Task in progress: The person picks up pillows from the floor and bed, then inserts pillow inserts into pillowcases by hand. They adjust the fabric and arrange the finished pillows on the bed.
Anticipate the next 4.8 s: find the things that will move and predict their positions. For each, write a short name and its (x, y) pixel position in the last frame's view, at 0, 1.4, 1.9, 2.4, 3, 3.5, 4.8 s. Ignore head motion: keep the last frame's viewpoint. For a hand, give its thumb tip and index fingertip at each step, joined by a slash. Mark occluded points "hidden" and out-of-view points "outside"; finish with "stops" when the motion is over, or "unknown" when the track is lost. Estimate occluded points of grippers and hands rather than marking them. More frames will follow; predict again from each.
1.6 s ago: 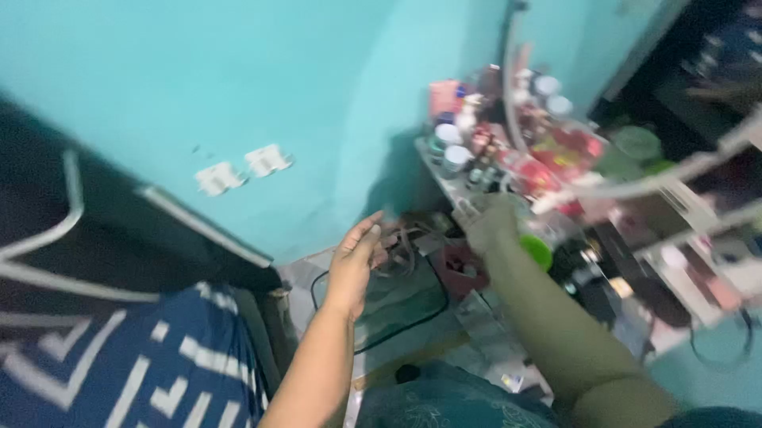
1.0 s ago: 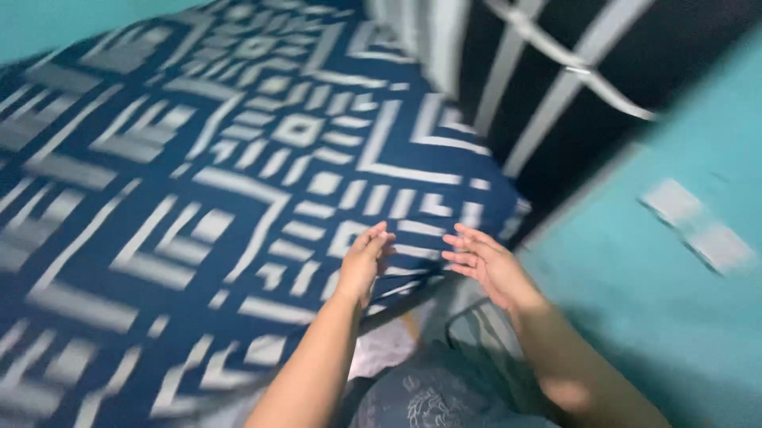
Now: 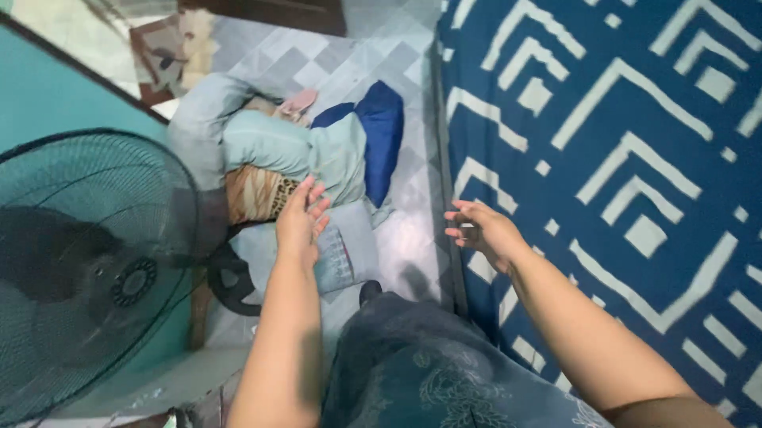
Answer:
light blue floral pillow: (327, 250) (258, 217) (335, 139) (539, 192) (529, 212) (534, 226) outside
left hand: (305, 186)/(313, 179) (301, 196)/(294, 189) (341, 138)/(340, 137) (516, 244)/(521, 226) (435, 194)/(425, 196) (444, 197)/(450, 205) outside
right hand: (469, 208)/(454, 204) (338, 165)/(339, 162) (431, 92)/(414, 97) (637, 202)/(671, 180) (458, 264)/(455, 253) (489, 230)/(488, 213) outside

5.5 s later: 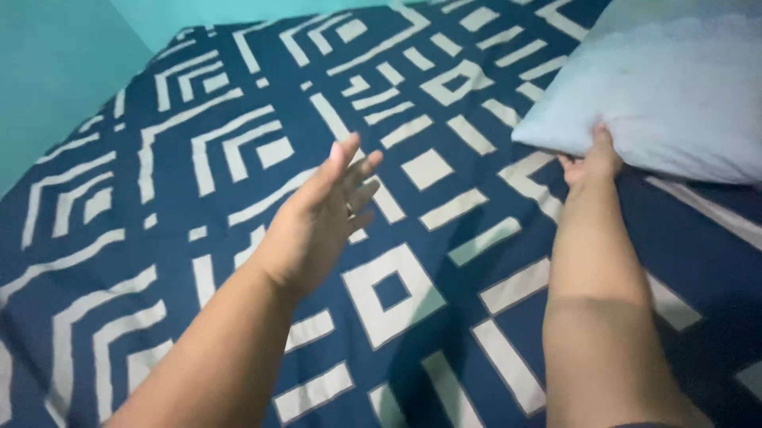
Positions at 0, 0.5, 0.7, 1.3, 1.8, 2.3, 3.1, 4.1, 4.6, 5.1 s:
light blue floral pillow: (655, 89) (634, 104) (632, 101) hidden hidden hidden hidden (604, 101) stops
dark blue pillow: outside outside outside outside outside outside outside (161, 415) outside outside
mint-cased pillow with blue insert: outside outside outside outside outside outside outside outside outside (231, 401)
left hand: (335, 150)/(354, 140) (356, 137)/(366, 137) (308, 139)/(321, 131) outside/(33, 306) outside outside outside outside outside outside
right hand: (602, 123)/(606, 121) (605, 153)/(614, 148) (602, 149)/(626, 141) (343, 183)/(365, 157) outside outside outside (179, 320)/(193, 285) outside outside

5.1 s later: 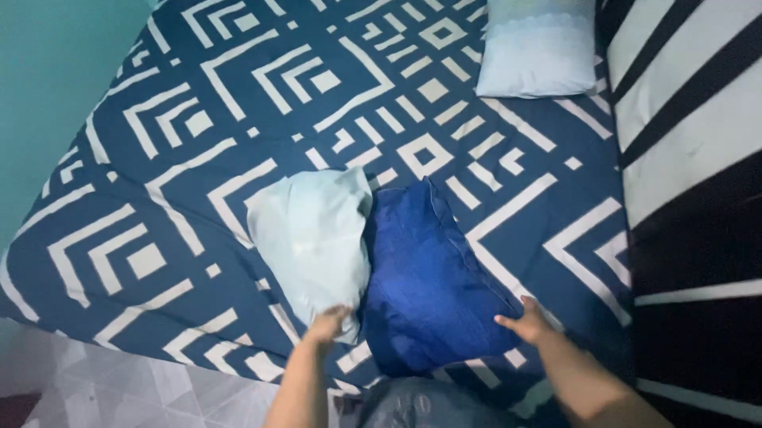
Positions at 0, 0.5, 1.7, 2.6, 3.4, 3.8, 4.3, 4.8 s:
dark blue pillow: (431, 279) (412, 273) (555, 270) (535, 254) stops
mint-cased pillow with blue insert: (312, 244) (306, 245) (306, 245) (326, 245) (266, 283) (255, 275) (177, 308) (131, 348)
left hand: (351, 306)/(343, 302) (369, 305)/(358, 309) (435, 307)/(442, 307) (293, 295)/(295, 288) (216, 275)/(245, 282) (234, 288)/(244, 266) (154, 274)/(151, 220) (88, 308)/(107, 261)
right hand: (492, 319)/(522, 293) (443, 291)/(439, 288) (618, 353)/(623, 355) (368, 232)/(398, 218) (298, 334)/(296, 327) (278, 255)/(295, 204) (257, 304)/(265, 261) (221, 253)/(229, 232)

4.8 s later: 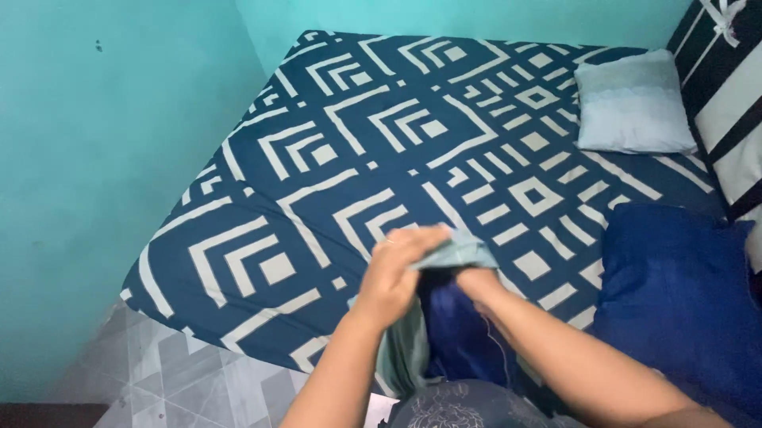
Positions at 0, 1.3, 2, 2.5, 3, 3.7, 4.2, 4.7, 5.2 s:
mint-cased pillow with blue insert: (441, 309) (457, 295) (419, 275) (396, 288) (366, 265) (410, 242) (588, 231) outside (703, 293)
left hand: (410, 272)/(436, 233) (461, 222)/(444, 199) (356, 251)/(350, 242) (404, 277)/(404, 261) (372, 228)/(379, 209) (394, 251)/(386, 253) (509, 336)/(506, 299) (611, 304)/(608, 309) (650, 312)/(642, 336)
right hand: (438, 255)/(435, 239) (426, 238)/(422, 218) (472, 272)/(487, 260) (380, 280)/(361, 262) (458, 255)/(456, 223) (499, 228)/(473, 228) (665, 249)/(614, 236) outside (747, 391)/(712, 408)

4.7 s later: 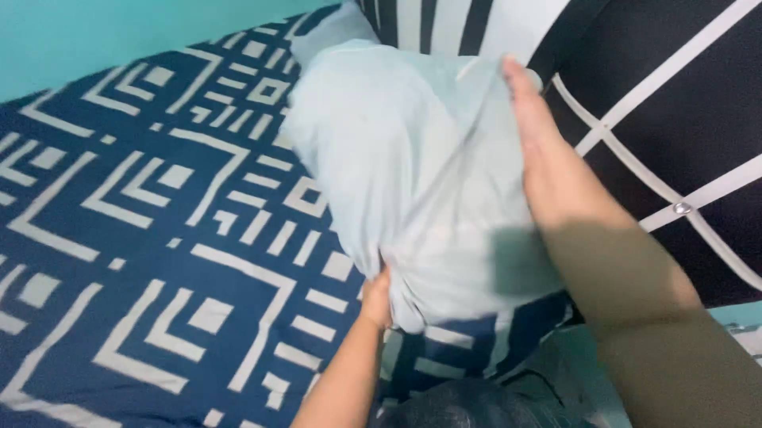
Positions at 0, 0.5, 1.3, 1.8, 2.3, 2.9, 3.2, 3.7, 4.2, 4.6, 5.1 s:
mint-cased pillow with blue insert: (417, 184) (441, 225) (461, 145) (438, 205) (430, 197) (421, 115) (414, 186) (417, 200) (420, 192) (402, 195) (402, 195)
left hand: (392, 272)/(398, 270) (422, 256)/(432, 273) (403, 173)/(397, 190) (415, 272)/(415, 278) (415, 253)/(418, 265) (370, 140)/(377, 138) (384, 235)/(379, 248) (382, 261)/(373, 267) (396, 297)/(387, 301) (160, 352)/(163, 339) outside
right hand: (509, 88)/(475, 100) (505, 268)/(497, 289) (519, 154)/(509, 155) (506, 247)/(516, 252) (488, 243)/(499, 254) (474, 108)/(457, 98) (470, 207)/(468, 214) (482, 232)/(501, 233) (429, 255)/(434, 223) (243, 293)/(228, 241) outside

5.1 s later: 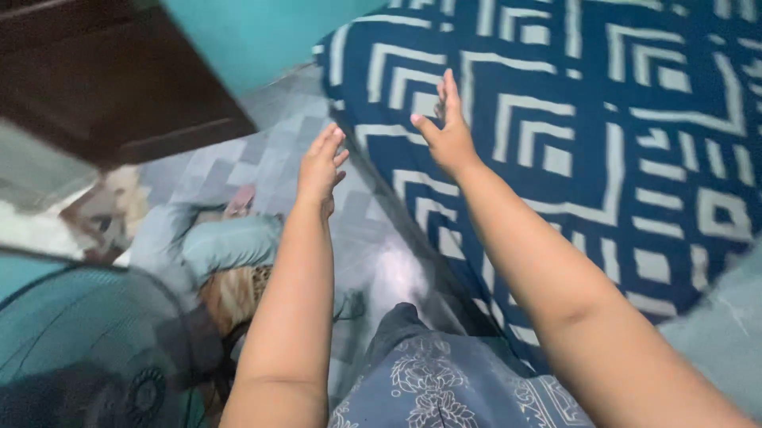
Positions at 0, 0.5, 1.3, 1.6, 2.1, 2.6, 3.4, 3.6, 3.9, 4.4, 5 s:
grey and pink bolster pillow: (155, 244) (155, 244) (155, 244) (155, 244) (155, 244) (77, 312) (77, 281) (61, 244) (18, 226) (169, 209) (285, 138)
left hand: (337, 135)/(334, 127) (260, 202)/(258, 201) (174, 238)/(177, 239) (115, 252)/(115, 253) (95, 308)/(92, 311) (108, 327)/(114, 332) (131, 291)/(148, 291) (119, 281)/(108, 274) (32, 240)/(3, 232) (185, 154)/(174, 178) (285, 89)/(289, 113)
right hand: (415, 119)/(452, 70) (309, 144)/(318, 100) (209, 169)/(197, 139) (152, 192)/(141, 163) (80, 263)/(59, 246) (93, 288)/(65, 301) (69, 242)/(67, 254) (57, 195)/(60, 207) (34, 183)/(34, 200) (97, 182)/(130, 207) (241, 91)/(268, 99)

